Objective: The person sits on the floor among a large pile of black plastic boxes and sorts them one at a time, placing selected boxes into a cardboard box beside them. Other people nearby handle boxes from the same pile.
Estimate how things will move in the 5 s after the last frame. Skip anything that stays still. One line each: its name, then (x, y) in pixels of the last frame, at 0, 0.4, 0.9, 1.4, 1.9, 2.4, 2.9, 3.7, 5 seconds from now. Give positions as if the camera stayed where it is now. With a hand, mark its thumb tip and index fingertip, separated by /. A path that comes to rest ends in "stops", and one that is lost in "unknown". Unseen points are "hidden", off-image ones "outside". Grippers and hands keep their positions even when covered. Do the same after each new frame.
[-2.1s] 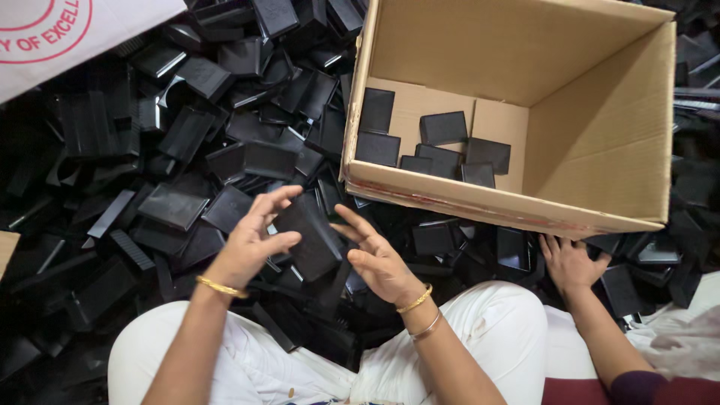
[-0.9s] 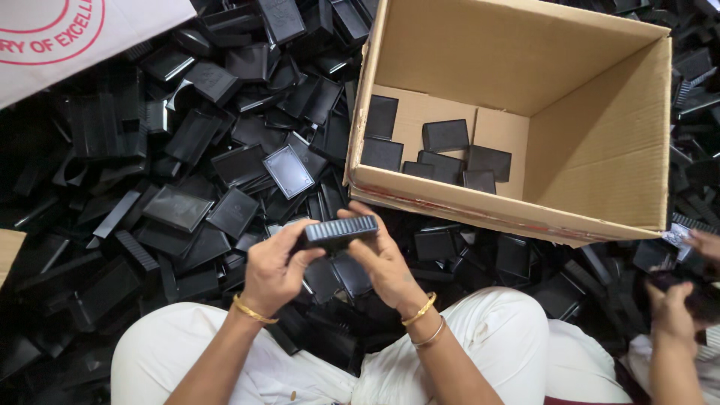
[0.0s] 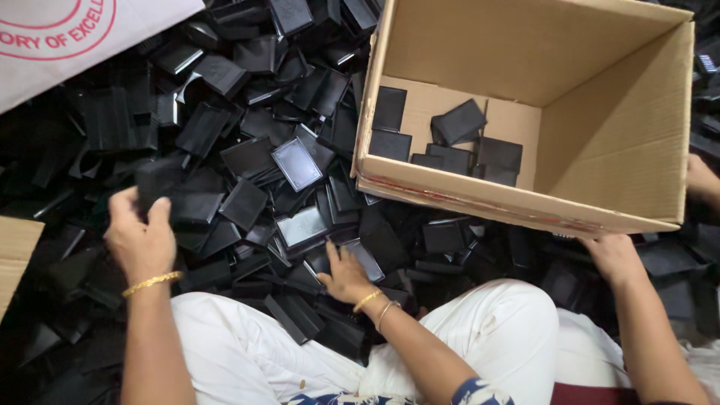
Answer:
black plastic box: (160, 183) (239, 210) (253, 220) (277, 226) (317, 223) (327, 219) (439, 163) (527, 146) (527, 146)
black plastic box: hidden hidden hidden hidden hidden hidden hidden (316, 239) (347, 242)
left hand: (169, 194)/(152, 184) (256, 205)/(223, 183) (274, 227)/(242, 187) (293, 251)/(273, 198) (319, 259)/(309, 194) (328, 260)/(319, 208) (294, 227)/(297, 205) (253, 221)/(250, 209) (353, 252)/(341, 219)
right hand: (311, 275)/(327, 235) (307, 274)/(330, 240) (299, 299)/(298, 283) (315, 268)/(303, 232) (334, 247)/(337, 192) (349, 225)/(361, 178) (457, 173)/(454, 155) (331, 232)/(331, 236) (368, 231)/(384, 194)

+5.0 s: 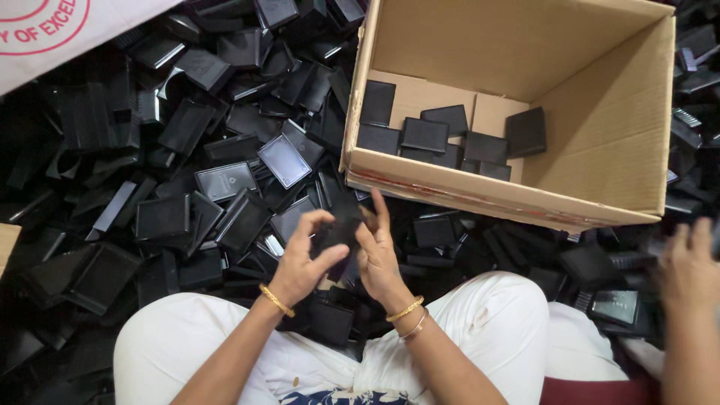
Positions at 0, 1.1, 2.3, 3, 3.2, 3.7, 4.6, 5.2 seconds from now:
black plastic box: (339, 239) (470, 124) (487, 116) stops
black plastic box: hidden hidden (340, 228) (363, 217) (358, 225) (351, 232) (328, 222) (331, 223)
left hand: (344, 249)/(332, 215) (310, 249)/(305, 231) (293, 206)/(281, 207) (309, 279)/(316, 244) (301, 269)/(301, 262) (304, 273)/(307, 248) (328, 254)/(321, 202) (332, 242)/(323, 218)
right hand: (359, 227)/(374, 190) (469, 169)/(516, 150) (348, 218)/(343, 209) (362, 212)/(371, 192) (358, 215)/(366, 192) (347, 215)/(353, 206) (337, 241)/(344, 199) (339, 233)/(340, 198)

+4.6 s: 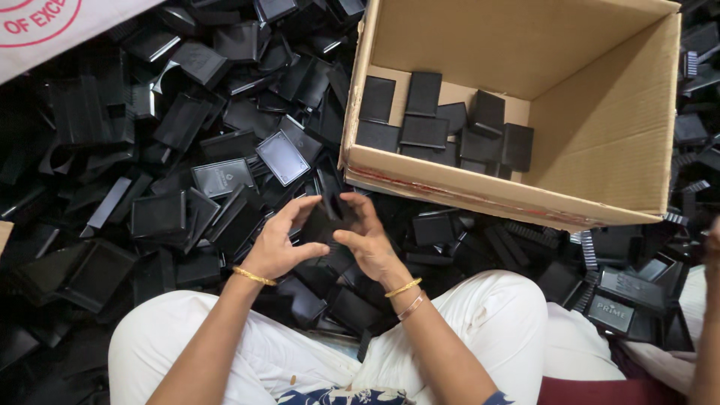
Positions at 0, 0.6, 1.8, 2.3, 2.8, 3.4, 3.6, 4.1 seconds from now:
black plastic box: (326, 219) (329, 220) (442, 135) stops
black plastic box: hidden hidden hidden (351, 205) (352, 213) (315, 209) (336, 207) (331, 212)
left hand: (326, 252)/(319, 199) (331, 240)/(322, 215) (306, 279)/(308, 271) (268, 202)/(262, 191) (294, 225)/(290, 224) (295, 208)/(302, 191) (325, 233)/(323, 194) (315, 237)/(317, 201)
right hand: (335, 238)/(343, 196) (338, 230)/(338, 195) (326, 277)/(333, 254) (350, 228)/(364, 195) (343, 230)/(362, 186) (332, 239)/(334, 198) (331, 244)/(332, 201) (340, 231)/(355, 180)

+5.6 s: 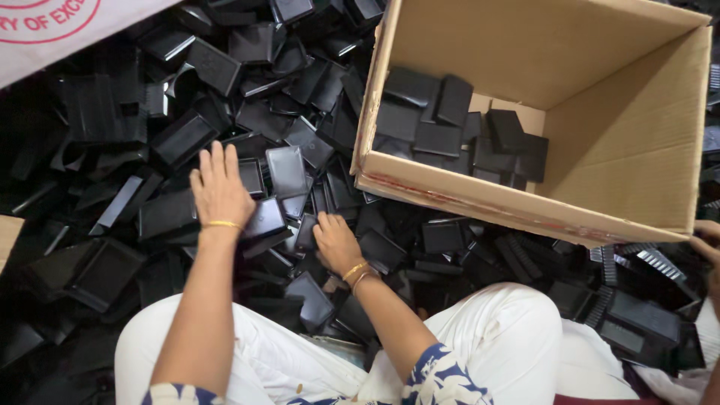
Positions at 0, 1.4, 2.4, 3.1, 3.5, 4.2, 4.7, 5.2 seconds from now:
black plastic box: (311, 231) (333, 240) (488, 162) stops
black plastic box: hidden hidden hidden hidden (340, 267) (327, 250) (314, 228) (332, 215)
left hand: (244, 183)/(230, 141) (335, 255)/(335, 221) (247, 208)/(233, 177) (225, 169)/(194, 138) (210, 157)/(195, 148) (173, 160)/(170, 112) (317, 246)/(314, 199) (309, 236)/(314, 203)
right hand: (313, 254)/(312, 227) (346, 244)/(352, 203) (351, 243)/(354, 221) (327, 284)/(338, 260) (335, 298)/(331, 265) (329, 268)/(336, 222) (327, 247)/(344, 188) (362, 210)/(355, 186)

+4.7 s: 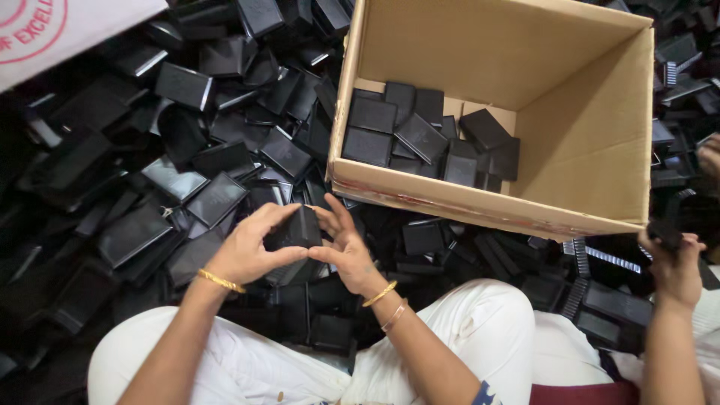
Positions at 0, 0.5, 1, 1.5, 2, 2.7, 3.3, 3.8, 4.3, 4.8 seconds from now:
black plastic box: (297, 236) (314, 223) (450, 104) (468, 125) stops
black plastic box: hidden (267, 205) (271, 208) (263, 204) (272, 240) (283, 224) (304, 206) (475, 83) (469, 105) (469, 105)
left hand: (301, 254)/(296, 207) (292, 245)/(296, 211) (269, 221)/(272, 201) (255, 210)/(249, 196) (262, 223)/(274, 205) (285, 227)/(279, 195) (283, 230)/(281, 202) (196, 181)/(190, 173) (158, 159)/(136, 145) (154, 186)/(142, 183)
right hand: (311, 255)/(326, 195) (344, 216)/(337, 193) (384, 189)/(404, 167) (322, 268)/(311, 250) (311, 259)/(302, 212) (313, 229)/(322, 184) (321, 211)/(323, 188) (438, 158)/(484, 136) (324, 248)/(338, 225) (324, 270)/(306, 231)

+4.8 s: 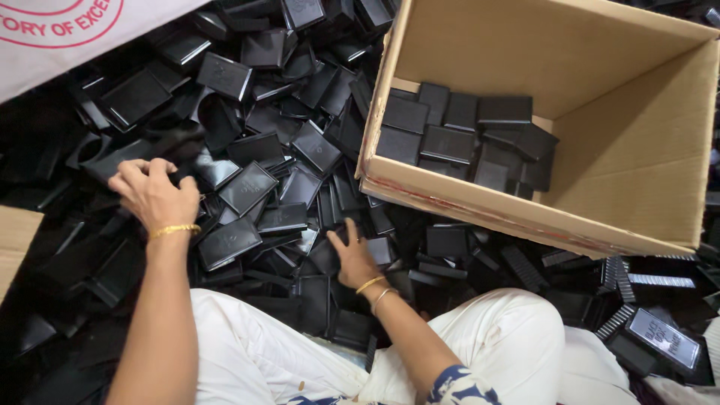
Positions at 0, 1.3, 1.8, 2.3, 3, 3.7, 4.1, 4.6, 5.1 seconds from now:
black plastic box: (174, 152) (324, 234) (341, 224) (345, 218) (503, 107) (495, 133) stops
black plastic box: hidden hidden hidden hidden hidden (233, 193) (329, 219) (282, 194) (328, 228)
left hand: (188, 170)/(177, 166) (326, 260)/(313, 228) (334, 273)/(327, 219) (319, 240)/(308, 199) (173, 230)/(138, 217) (204, 180)/(203, 187) (339, 236)/(305, 226) (299, 205)/(264, 197) (334, 241)/(307, 214)
right hand: (341, 265)/(327, 225) (327, 268)/(333, 210) (359, 222)/(361, 196) (362, 222)/(362, 210) (397, 201)/(402, 193) (357, 285)/(359, 277) (350, 223)/(353, 212) (314, 289)/(334, 270) (348, 217)/(322, 217)

